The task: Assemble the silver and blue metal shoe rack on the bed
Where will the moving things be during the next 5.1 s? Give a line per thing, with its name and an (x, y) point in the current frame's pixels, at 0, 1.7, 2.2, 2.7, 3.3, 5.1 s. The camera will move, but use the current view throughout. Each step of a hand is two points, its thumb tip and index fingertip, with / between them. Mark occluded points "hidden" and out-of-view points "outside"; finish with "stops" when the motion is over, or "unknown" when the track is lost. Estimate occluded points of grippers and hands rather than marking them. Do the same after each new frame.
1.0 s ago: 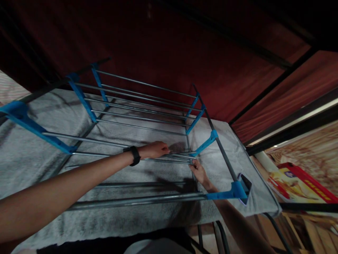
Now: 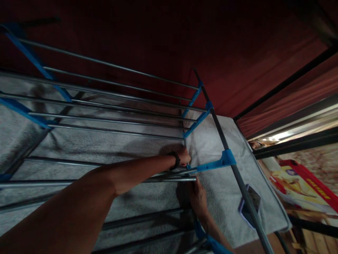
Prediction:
silver and blue shoe rack: (119, 148) (113, 153) (111, 158) (109, 158) (109, 154) (109, 154)
silver metal rod: (63, 183) (63, 183) (63, 183) (74, 184) (83, 174) (62, 184)
left hand: (188, 162)/(187, 164) (227, 140)/(232, 145) (229, 140)/(232, 149) (132, 194)/(137, 183) (128, 179)/(133, 176) (207, 178)/(206, 174)
right hand: (190, 183)/(189, 181) (243, 184)/(235, 184) (242, 185)/(234, 185) unknown

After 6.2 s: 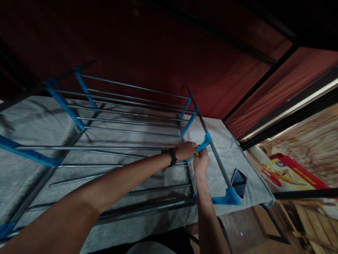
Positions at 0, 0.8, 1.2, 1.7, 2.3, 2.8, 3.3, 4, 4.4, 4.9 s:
silver and blue shoe rack: (131, 141) (129, 142) (130, 143) (132, 143) (128, 146) (125, 164) (124, 161) (127, 156) (117, 160) (114, 162)
silver metal rod: (114, 148) (117, 154) stops
left hand: (195, 153)/(195, 153) (187, 180)/(189, 176) (187, 207)/(190, 210) (191, 207)/(197, 204) (192, 211)/(199, 206) (82, 252)/(91, 250) outside/(18, 253) outside outside outside
right hand: (197, 152)/(196, 149) (194, 202)/(193, 187) (198, 202)/(200, 192) (207, 202)/(207, 192) (204, 203)/(206, 189) (166, 246)/(155, 239) (146, 219)/(138, 213) (153, 212)/(142, 210) (150, 214)/(144, 209) outside

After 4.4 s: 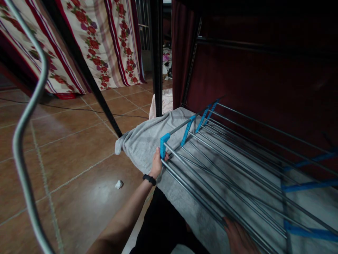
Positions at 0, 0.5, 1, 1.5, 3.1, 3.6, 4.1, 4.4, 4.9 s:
silver and blue shoe rack: (232, 166) (230, 166) (227, 163) (227, 162) (237, 163) (239, 165) (241, 168) (238, 170) (240, 171)
right hand: (228, 233)/(223, 222) (174, 178)/(172, 169) (167, 166)/(163, 159) (167, 165)/(164, 160) (189, 208)/(184, 196) outside (248, 233)/(234, 215) (247, 235)/(238, 219) (250, 237)/(242, 219)

